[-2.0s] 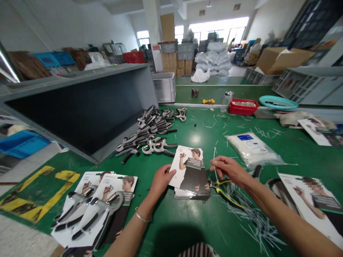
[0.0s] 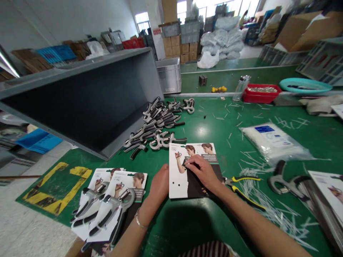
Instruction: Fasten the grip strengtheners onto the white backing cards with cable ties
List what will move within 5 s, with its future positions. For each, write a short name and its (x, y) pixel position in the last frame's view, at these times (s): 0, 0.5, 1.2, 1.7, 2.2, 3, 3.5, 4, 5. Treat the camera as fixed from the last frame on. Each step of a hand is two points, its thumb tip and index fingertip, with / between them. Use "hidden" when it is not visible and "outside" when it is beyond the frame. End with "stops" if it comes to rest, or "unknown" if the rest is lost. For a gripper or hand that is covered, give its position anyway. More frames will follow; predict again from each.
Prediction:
white printed backing card: (185, 171) (188, 173) (188, 175) (187, 176) (185, 175) (199, 163) (200, 163) (201, 163) (197, 159)
yellow-handled cutting pliers: (237, 186) (237, 186) (237, 186) (237, 186) (237, 186) (237, 186) (237, 186) (266, 219) (306, 238)
plastic bag of cable ties: (272, 142) (272, 142) (272, 142) (272, 142) (272, 142) (273, 141) (257, 134) (256, 136) (256, 136)
pile of cable tie offcuts: (271, 207) (271, 207) (271, 207) (271, 207) (271, 207) (271, 207) (271, 207) (299, 239) (328, 246)
left hand: (179, 177)/(181, 171) (184, 183)/(188, 184) (183, 179)/(184, 182) (183, 179)/(183, 182) unknown
right hand: (188, 164)/(187, 166) (191, 162)/(189, 163) (193, 164)/(190, 163) (193, 167)/(188, 168) (188, 170)/(188, 173) (273, 154)/(278, 150) (264, 151)/(256, 148) (264, 212)/(256, 195) (287, 181)/(289, 185)

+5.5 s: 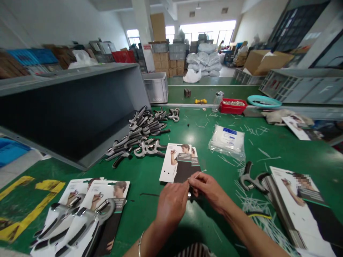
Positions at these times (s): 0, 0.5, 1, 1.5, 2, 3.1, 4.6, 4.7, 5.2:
white printed backing card: (177, 163) (177, 163) (176, 163) (178, 174) (181, 177) (184, 186) (180, 197) (179, 196) (180, 187)
white cable tie: (190, 183) (196, 179) (203, 173) (194, 154) (186, 162) (193, 152) (171, 178) (170, 177) (172, 189)
left hand: (188, 189)/(191, 185) (186, 190)/(185, 194) (162, 179)/(160, 178) (163, 158)/(165, 158) (169, 160)/(171, 159) (169, 159)/(172, 159) (163, 171)/(166, 168) (165, 171)/(165, 170) (167, 187)/(167, 188)
right hand: (191, 180)/(191, 183) (192, 181)/(191, 184) (199, 174)/(196, 177) (183, 153)/(181, 154) (180, 161)/(177, 162) (181, 159)/(182, 161) (171, 178)/(171, 178) (172, 177)/(172, 177) (164, 156)/(164, 154)

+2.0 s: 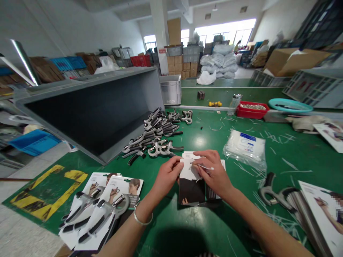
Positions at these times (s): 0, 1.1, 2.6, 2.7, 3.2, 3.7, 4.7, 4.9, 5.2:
white printed backing card: (196, 182) (199, 191) (195, 203) (194, 201) (194, 192) (197, 176) stops
grey and black grip strengthener: (162, 149) (162, 149) (162, 149) (162, 149) (162, 148) (184, 130) (196, 174) stops
white cable tie: (203, 166) (210, 157) (186, 181) (185, 181) (185, 193) (195, 190) hidden hidden hidden
left hand: (185, 163)/(186, 162) (185, 162)/(187, 162) (178, 173)/(180, 171) (180, 173)/(179, 172) (181, 190)/(179, 190) (175, 183)/(176, 183) (187, 164)/(190, 163) (198, 165)/(199, 164) (200, 169)/(201, 169)
right hand: (196, 165)/(192, 165) (197, 163)/(198, 165) (185, 182)/(185, 181) (186, 180)/(186, 181) (176, 158)/(177, 156) (193, 134)/(193, 139) (203, 185)/(200, 181) (199, 180)/(197, 182) (202, 168)/(201, 170)

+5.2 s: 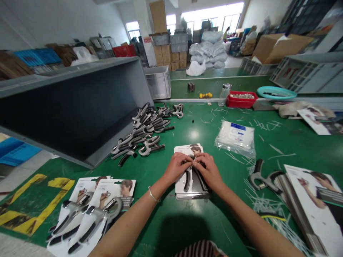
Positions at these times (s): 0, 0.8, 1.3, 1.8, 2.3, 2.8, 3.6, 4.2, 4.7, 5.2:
left hand: (192, 163)/(193, 163) (190, 162)/(191, 162) (191, 161)/(190, 163) (193, 186)/(191, 182) (181, 182)/(178, 185) (183, 184)/(185, 180) (181, 184)/(183, 183) (182, 183)/(183, 182) (184, 184)/(186, 185) (186, 186)/(185, 187)
right hand: (194, 163)/(193, 164) (192, 168)/(192, 171) (193, 165)/(191, 164) (196, 163)/(194, 158) (186, 183)/(187, 185) (189, 183)/(190, 186) (187, 185)/(187, 187) (190, 182)/(191, 184) (188, 184)/(190, 186) (188, 185)/(190, 189)

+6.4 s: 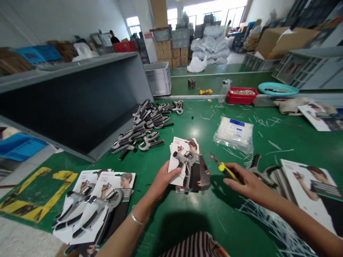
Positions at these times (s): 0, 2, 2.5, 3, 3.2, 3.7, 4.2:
white printed backing card: (183, 163) (179, 157) (154, 166) (131, 174) stops
grey and black grip strengthener: (185, 162) (182, 155) (156, 164) (133, 173) stops
yellow-handled cutting pliers: (225, 168) (199, 180) (199, 221) (217, 199) stops
right hand: (229, 178)/(223, 169) (200, 187)/(194, 175) (208, 233)/(200, 215) (242, 157)/(237, 152) (239, 148)/(236, 146) (233, 138)/(234, 135) (236, 141)/(234, 139)

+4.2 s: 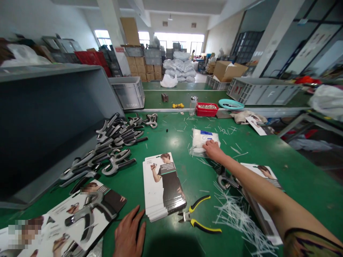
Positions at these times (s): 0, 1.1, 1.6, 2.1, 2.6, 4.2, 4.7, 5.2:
bunch of white cable ties: hidden (222, 133) (228, 132) (195, 160) (199, 159) stops
white printed backing card: (164, 183) (164, 183) (164, 183) (164, 183) (164, 183) (125, 196) (133, 192) (134, 193)
white cable tie: hidden hidden hidden hidden hidden (155, 176) (155, 177) (149, 186)
left hand: (143, 224)/(144, 212) (143, 224)/(143, 212) (144, 224)/(144, 212) (142, 224)/(144, 212) (135, 210)/(137, 202) (108, 197)/(122, 190) (138, 192)/(138, 191) (135, 195)/(136, 191)
right hand: (206, 151)/(205, 149) (216, 134)/(213, 140) (226, 125)/(223, 129) (200, 153)/(200, 154) (205, 177)/(202, 176) (151, 176)/(153, 174) (151, 177)/(151, 177) (145, 185)/(143, 184)

